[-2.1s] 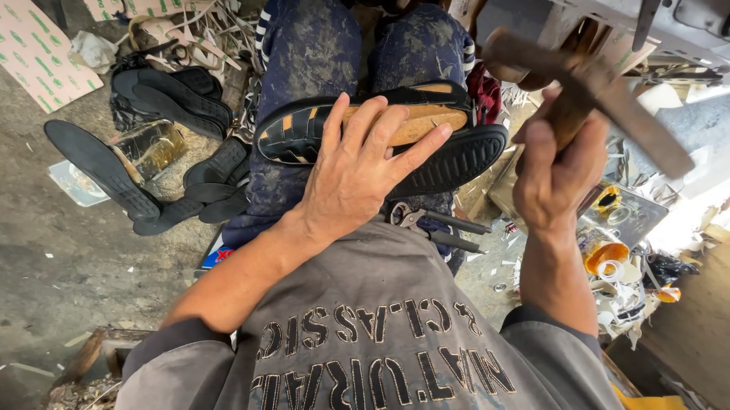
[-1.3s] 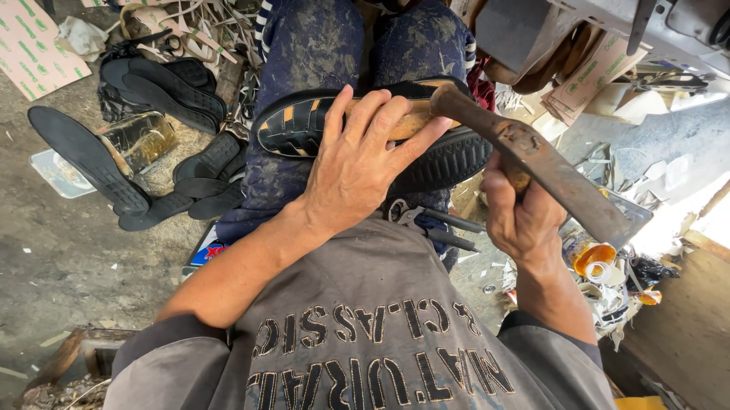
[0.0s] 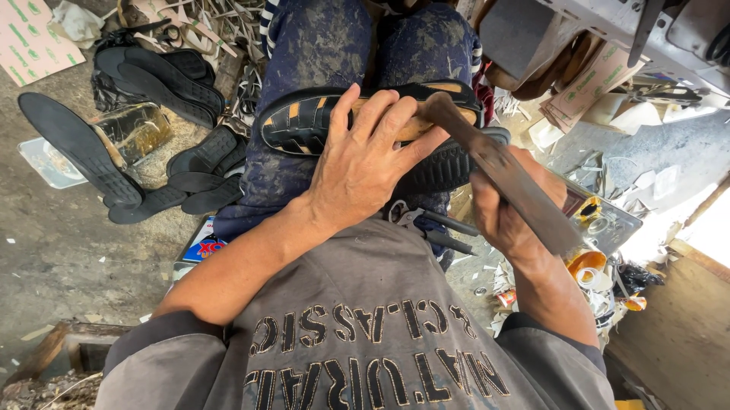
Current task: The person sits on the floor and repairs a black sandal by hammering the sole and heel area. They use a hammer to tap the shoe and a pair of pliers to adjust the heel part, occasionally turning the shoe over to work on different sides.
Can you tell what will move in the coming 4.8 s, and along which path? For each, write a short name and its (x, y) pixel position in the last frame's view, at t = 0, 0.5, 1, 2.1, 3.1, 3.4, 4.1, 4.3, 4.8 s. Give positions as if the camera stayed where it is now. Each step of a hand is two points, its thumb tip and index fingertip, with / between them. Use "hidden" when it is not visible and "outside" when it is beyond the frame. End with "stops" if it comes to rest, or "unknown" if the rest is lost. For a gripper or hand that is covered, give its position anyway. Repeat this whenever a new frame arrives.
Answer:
rusty hammer with wooden handle: (497, 165) (521, 170) (515, 155) (528, 166) (499, 153) (535, 167) (498, 148) (524, 143) (524, 144)
left hand: (406, 130)/(449, 121) (403, 127)/(449, 120) (401, 127)/(452, 117) (399, 126)/(450, 119) (385, 129)/(443, 127) (383, 127)/(446, 125) (403, 127)/(449, 120) (407, 124)/(451, 116) (391, 127)/(439, 123)
right hand: (482, 170)/(498, 167) (500, 173)/(508, 175) (498, 171)/(511, 163) (508, 176)/(509, 182) (481, 173)/(500, 156) (510, 177)/(515, 167) (483, 173)/(499, 157) (505, 166)/(509, 154) (505, 167)/(501, 155)

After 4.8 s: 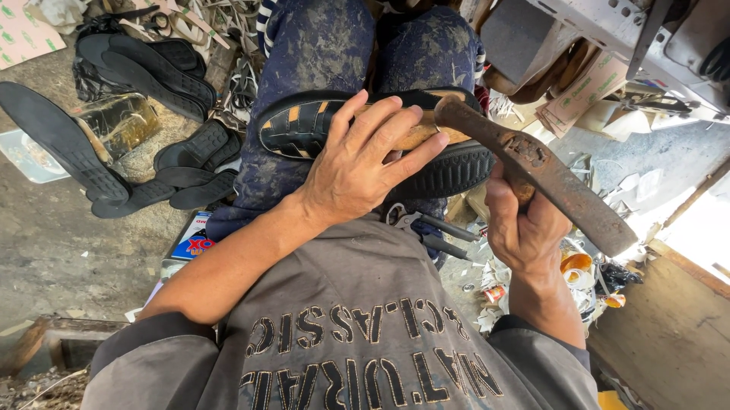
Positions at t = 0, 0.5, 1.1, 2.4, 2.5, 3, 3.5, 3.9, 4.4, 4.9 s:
black sandal on a wooden last: (367, 123) (368, 122) (282, 72) (332, 204) (348, 217) (349, 179) (358, 153) (352, 191) (387, 213) (380, 218)
rusty hammer with wooden handle: (525, 157) (551, 85) (440, 211) hidden hidden hidden hidden hidden (413, 258) (413, 258)
left hand: (393, 137)/(442, 135) (406, 139)/(442, 135) (253, 92)/(221, 50) (333, 193)/(350, 159) (359, 201)/(361, 191) (343, 162)/(354, 164) (351, 150)/(348, 161) (364, 176)/(356, 169) (423, 245)/(423, 220) (407, 230)/(419, 215)
right hand: (505, 179)/(501, 167) (493, 116)/(510, 114) (437, 230)/(442, 240) (355, 86)/(367, 83) (359, 81)/(372, 80) (380, 88)/(385, 90) (358, 73)/(365, 81) (326, 40)/(323, 30) (470, 226)/(478, 217) (433, 226)/(439, 222)

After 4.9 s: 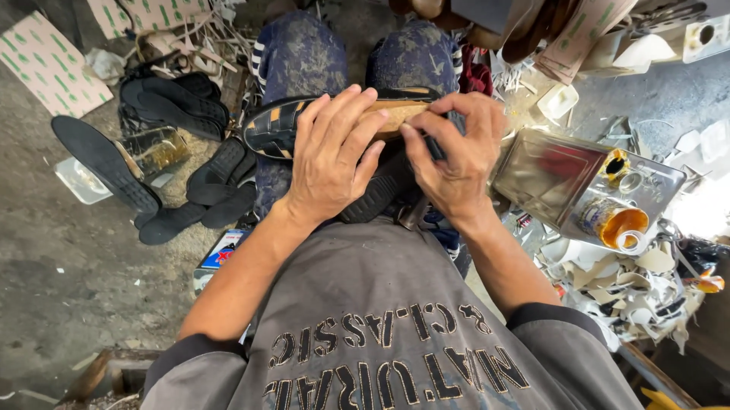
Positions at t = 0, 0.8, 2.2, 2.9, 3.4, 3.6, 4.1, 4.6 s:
black sandal on a wooden last: (348, 123) (335, 116) (337, 106) (324, 106) stops
rusty hammer with wooden handle: (420, 210) (420, 210) (503, 176) (464, 156) (503, 160) (465, 146) (468, 142) (492, 155)
left hand: (382, 138)/(387, 110) (374, 133)/(390, 103) (372, 122)/(406, 114) (372, 119)/(396, 109) (361, 115)/(396, 106) (365, 114)/(393, 104) (365, 115)/(389, 105) (366, 122)/(384, 109)
right hand: (406, 123)/(414, 121) (405, 119)/(413, 110) (483, 177)/(472, 177) (452, 160)/(463, 148) (471, 157)/(473, 161) (457, 146)/(460, 146) (458, 154)/(461, 136) (460, 151)/(463, 158)

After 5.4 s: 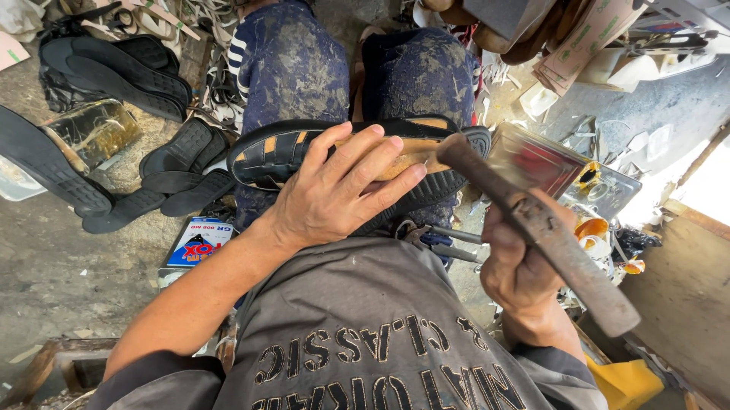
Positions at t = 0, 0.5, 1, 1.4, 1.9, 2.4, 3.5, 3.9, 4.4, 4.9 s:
black sandal on a wooden last: (347, 150) (343, 151) (347, 152) (362, 168) (363, 157) (351, 148) (275, 204) (366, 91) (315, 144) (315, 144)
rusty hammer with wooden handle: (534, 219) (503, 205) (482, 228) (427, 230) stops
black rubber sole: (420, 191) (420, 191) (420, 191) (420, 191) (420, 191) (420, 191) (414, 192) (429, 221) (335, 205) outside
left hand: (389, 174)/(419, 167) (386, 175)/(416, 164) (379, 169)/(411, 164) (391, 193)/(422, 178) (397, 182)/(405, 149) (387, 172)/(399, 136) (258, 239)/(253, 157) (376, 72)/(326, 9) (294, 253)/(300, 198) (16, 187)/outside
right hand: (518, 228)/(513, 206) (487, 220)/(496, 197) (478, 232)/(458, 252) (451, 184)/(445, 172) (466, 150)/(458, 148) outside (451, 162)/(464, 119) (491, 232)/(507, 217) (433, 220)/(420, 123) (458, 199)/(451, 187)

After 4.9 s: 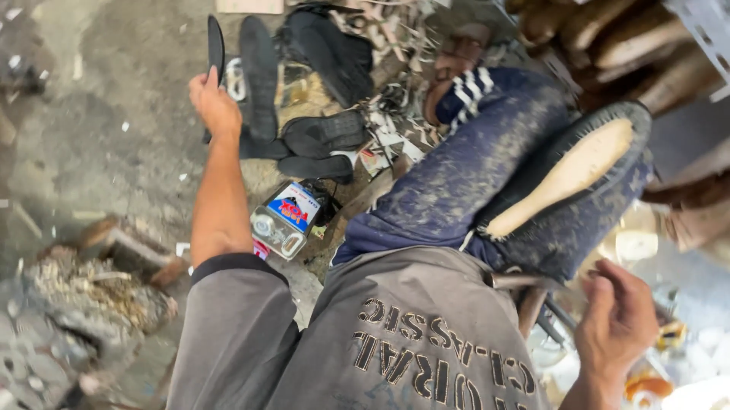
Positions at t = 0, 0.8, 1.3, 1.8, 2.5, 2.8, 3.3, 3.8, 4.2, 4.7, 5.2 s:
black sandal on a wooden last: (561, 173) (628, 220) (619, 243) (615, 237) (573, 218) (566, 218) (593, 226) (612, 225) (618, 222) (632, 254) (594, 268)
rusty hammer with wooden handle: (533, 292) (560, 309) (713, 347) (699, 308) (658, 295) (718, 306) outside outside outside (726, 286) outside
black rubber sole: (213, 74) (259, 83) stops
left hand: (218, 93)/(214, 69) (610, 236)/(630, 175) (638, 281)/(644, 236) (663, 277)/(632, 238) (624, 256)/(621, 226) (626, 257)/(613, 227) (638, 262)/(621, 230) (638, 259)/(627, 230) (637, 260)/(627, 229) (621, 298)/(639, 260) (594, 302)/(604, 266)
right hand: (606, 279)/(604, 266) (545, 320)/(563, 315) (695, 341)/(641, 341) (689, 318)/(709, 307) (670, 315)/(670, 299) (703, 310)/(704, 313) outside/(725, 295) outside/(709, 306) (720, 282)/(683, 304) (700, 283)/(669, 301) (679, 385)/outside

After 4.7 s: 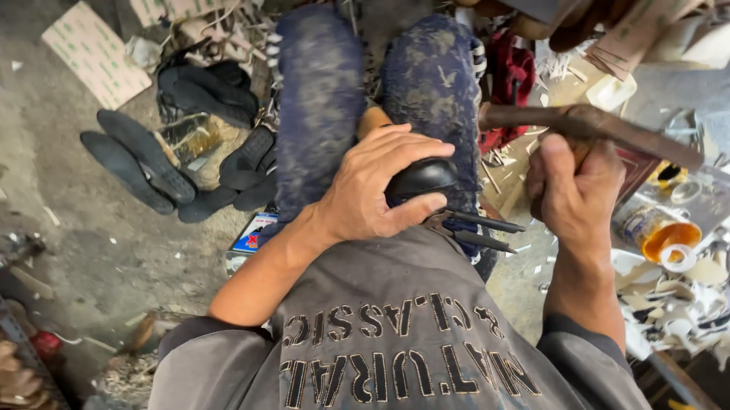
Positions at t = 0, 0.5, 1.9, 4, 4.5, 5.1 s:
black sandal on a wooden last: (405, 162) (382, 188) (373, 177) (332, 199) (330, 207) (335, 200)
rusty hammer with wooden handle: (582, 123) (567, 292) (499, 214) (503, 249) (454, 240) (533, 237)
left hand: (445, 204)/(447, 156) (417, 223)/(421, 179) (406, 212)/(407, 170) (329, 253)/(328, 201) (326, 258)/(327, 205) (334, 258)/(332, 211)
right hand: (550, 136)/(533, 171) (514, 271)/(530, 303) (482, 227)/(496, 199) (463, 264)/(459, 272) (443, 248)/(450, 232) (455, 245)/(458, 233)

